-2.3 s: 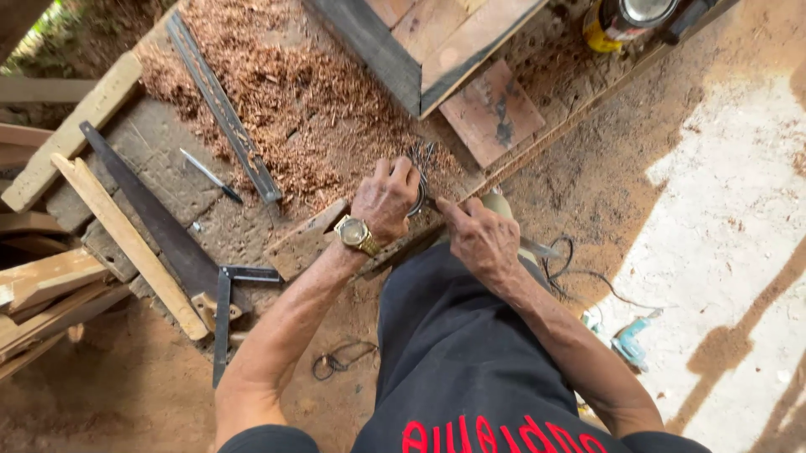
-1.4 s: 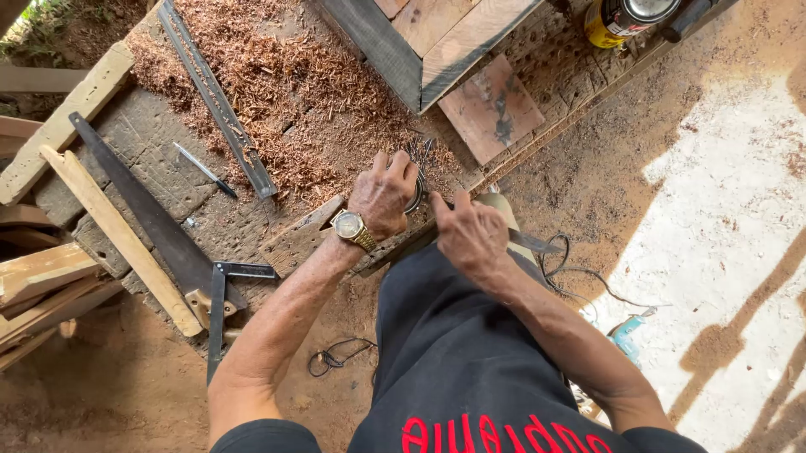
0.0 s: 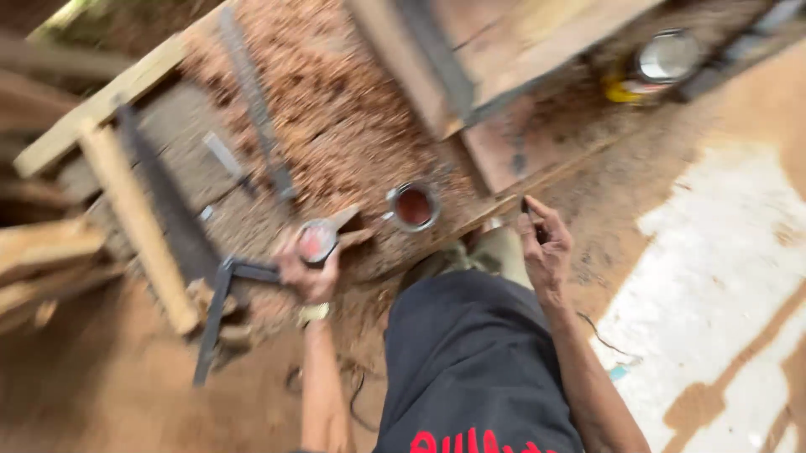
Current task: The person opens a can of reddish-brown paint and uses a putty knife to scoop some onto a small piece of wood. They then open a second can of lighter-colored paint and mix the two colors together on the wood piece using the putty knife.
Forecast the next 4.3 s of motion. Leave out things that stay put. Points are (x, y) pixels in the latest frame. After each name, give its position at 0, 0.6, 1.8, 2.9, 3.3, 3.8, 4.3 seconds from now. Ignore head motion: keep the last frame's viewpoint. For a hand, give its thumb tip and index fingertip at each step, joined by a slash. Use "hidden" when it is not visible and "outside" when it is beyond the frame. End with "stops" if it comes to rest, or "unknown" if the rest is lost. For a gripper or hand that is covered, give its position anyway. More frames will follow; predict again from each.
putty knife with dark handle: (529, 214) (601, 176) (698, 181) (730, 161) (727, 159) (680, 169) (678, 175)
can lid with cream-colored underside: (669, 55) (669, 55) (669, 55) (669, 55) (669, 55) (669, 55) (666, 102)
left hand: (338, 247)/(301, 234) (499, 243)/(481, 215) (647, 123)/(626, 81) (598, 141)/(637, 97) (601, 137)/(638, 100) (609, 132)/(647, 98) (603, 139)/(650, 107)
right hand: (522, 220)/(527, 203) (596, 188)/(595, 177) (686, 179)/(692, 161) (672, 138)/(662, 125) (671, 137)/(659, 130) (652, 148)/(655, 134) (645, 153)/(648, 137)

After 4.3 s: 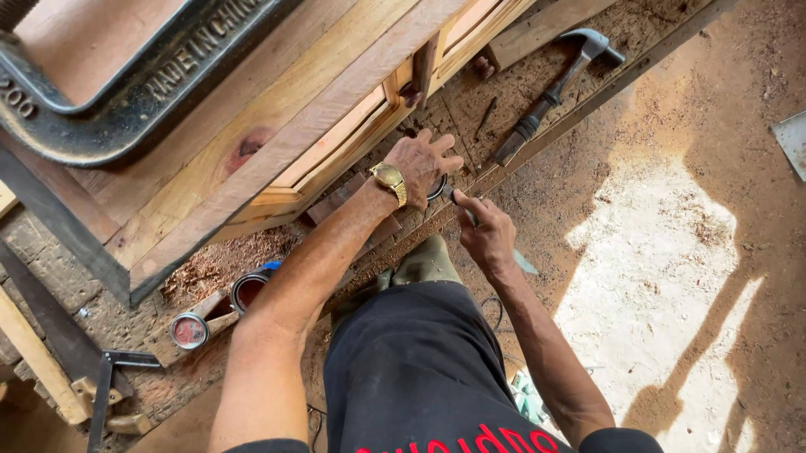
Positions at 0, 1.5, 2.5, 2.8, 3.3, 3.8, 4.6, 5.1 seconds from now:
putty knife with dark handle: (489, 230) (510, 217) (286, 354) (315, 333) (258, 338) (252, 334) hidden hidden
blue can of reddish-brown paint: (253, 289) (253, 289) (253, 289) (253, 289) (238, 278) (232, 281) (228, 287) (228, 287)
can lid with cream-colored underside: (431, 182) (339, 276) (147, 323) (131, 321) (146, 320) stops
small square piece of wood: (335, 205) (335, 205) (335, 205) (335, 205) (335, 205) (335, 205) (341, 227) (350, 237)
left hand: (416, 203)/(452, 169) (377, 280)/(314, 260) (178, 325)/(112, 326) (220, 321)/(147, 289) (242, 295)/(199, 263) (235, 301)/(185, 263) (318, 259)/(307, 246) (326, 261)/(325, 253)
right hand: (458, 211)/(457, 196) (496, 212)/(501, 201) (298, 368)/(286, 344) (313, 341)/(320, 312) (255, 338)/(247, 319) (234, 327)/(222, 312) (372, 258)/(379, 258) (367, 259)/(370, 257)

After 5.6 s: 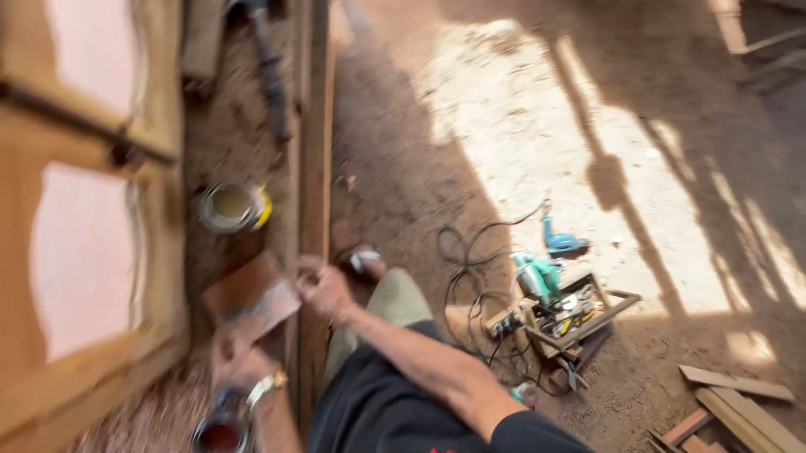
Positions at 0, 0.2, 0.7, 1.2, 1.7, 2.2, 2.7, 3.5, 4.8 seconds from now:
putty knife with dark handle: hidden hidden hidden hidden (224, 425) (228, 421) (254, 408) (269, 398) (252, 398)
blue can of reddish-brown paint: (222, 428) (222, 428) (222, 428) (222, 428) (207, 408) (214, 410) (220, 407) (207, 418) (195, 428)
small square piece of wood: (253, 299) (250, 285) (268, 296) (215, 298) stops
right hand: (290, 294)/(292, 270) (298, 294)/(287, 270) (300, 300)/(304, 292) (269, 304)/(285, 295) (238, 417)/(199, 428) (232, 425)/(206, 429) (243, 413)/(226, 414) (265, 402)/(261, 391) (249, 403)/(239, 397)

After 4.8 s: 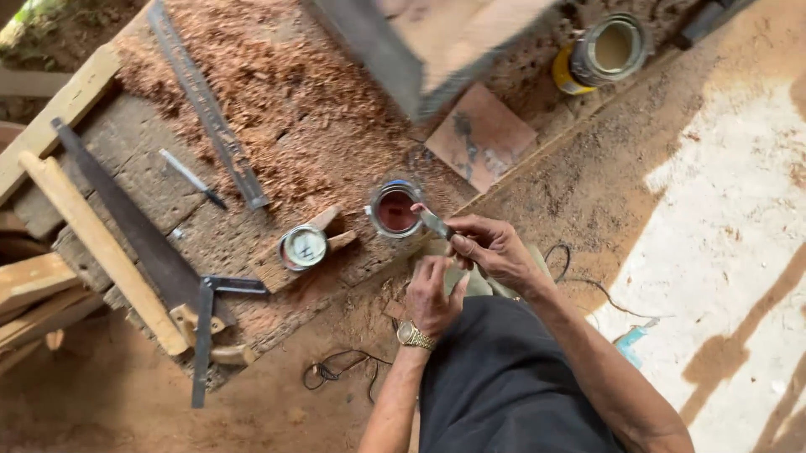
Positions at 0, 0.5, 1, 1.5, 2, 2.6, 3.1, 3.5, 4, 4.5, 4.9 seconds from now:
putty knife with dark handle: (458, 243) (551, 200) (540, 196) (545, 189) (574, 196) (533, 191) (538, 189) (563, 197) (562, 242) (580, 268) (484, 261)
left hand: (465, 278)/(450, 261) (494, 193)/(466, 136) (498, 194)/(474, 127) (495, 188)/(483, 138) (497, 199)/(481, 137) (506, 195)/(481, 134) (504, 193)/(480, 135) (509, 192)/(483, 128) (514, 197)/(494, 133) (452, 249)/(405, 222) (414, 225)/(370, 189)
right hand: (458, 245)/(445, 229) (554, 207)/(549, 193) (534, 195)/(532, 181) (531, 186)/(535, 175) (551, 201)/(558, 179) (535, 192)/(525, 183) (532, 187)/(535, 177) (551, 192)/(556, 179) (553, 240)/(550, 226) (565, 273)/(580, 259) (457, 254)/(456, 241)

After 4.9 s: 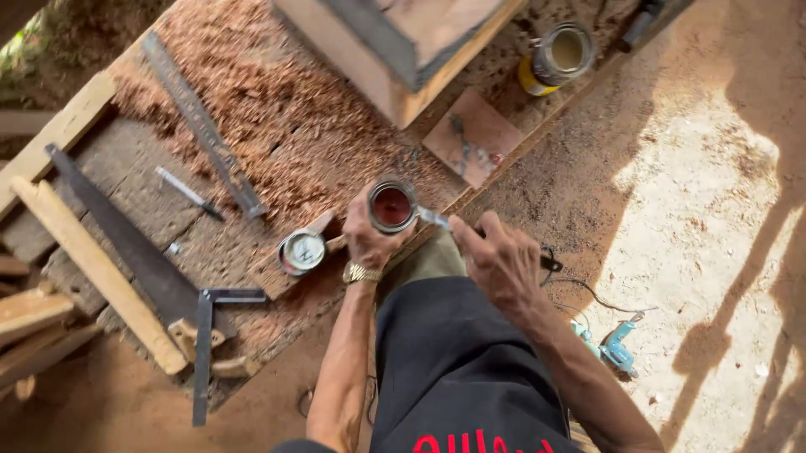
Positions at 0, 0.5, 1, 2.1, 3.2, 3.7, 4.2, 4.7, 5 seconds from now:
putty knife with dark handle: (485, 238) (473, 223) (448, 222) (448, 223) (548, 186) (540, 187) (545, 185) (545, 186) (519, 190)
blue can of reddish-brown paint: (392, 206) (409, 203) (399, 202) stops
can lid with cream-colored underside: (304, 249) (304, 249) (304, 249) (348, 228) (419, 196) (395, 200) (423, 196) (246, 282) (239, 295)
left hand: (412, 215)/(369, 181) (418, 216)/(382, 176) (415, 219)/(372, 178) (374, 241)/(334, 207) (441, 212)/(407, 170) (409, 212)/(373, 180) (433, 211)/(399, 173) (257, 265)/(211, 267) (256, 279)/(200, 297)
right hand: (459, 234)/(457, 221) (449, 227)/(444, 211) (445, 232)/(444, 215) (452, 231)/(447, 209) (552, 190)/(548, 173) (544, 191)/(539, 174) (550, 190)/(545, 174) (549, 192)/(544, 176) (525, 197)/(521, 181)

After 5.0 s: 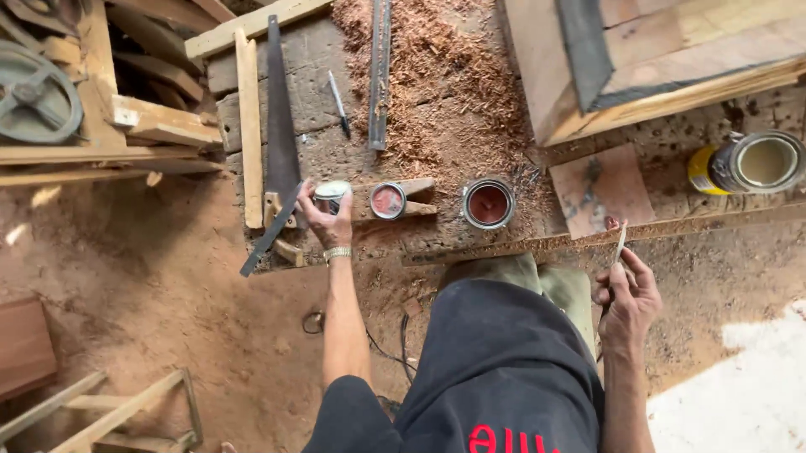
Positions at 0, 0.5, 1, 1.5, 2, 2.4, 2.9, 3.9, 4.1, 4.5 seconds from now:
putty knife with dark handle: (617, 258) (628, 258) (623, 253) (622, 254) (636, 259) (638, 272) (630, 271) (649, 270) (650, 269) (658, 285)
blue can of reddish-brown paint: (489, 204) (489, 204) (489, 204) (489, 204) (506, 197) (440, 135) (460, 110) stops
can lid with red-stained underside: (388, 200) (388, 200) (405, 186) (492, 193) (514, 196) (439, 132) (458, 103) stops
can lid with cream-colored underside: (332, 193) (352, 174) stops
left hand: (350, 189)/(308, 176) (356, 202)/(325, 171) (415, 201)/(417, 165) (506, 211)/(497, 185) (530, 234)/(520, 167) (458, 140)/(435, 101) (596, 253)/(606, 165) (606, 250)/(590, 181) stops
right hand: (620, 267)/(626, 251) (626, 267)/(633, 252) (620, 263)/(628, 248) (615, 259)/(631, 248) (630, 263)/(643, 253) (632, 277)/(647, 268) (630, 272)/(634, 260) (639, 263)/(657, 252) (637, 266)/(656, 254) (646, 276)/(657, 261)

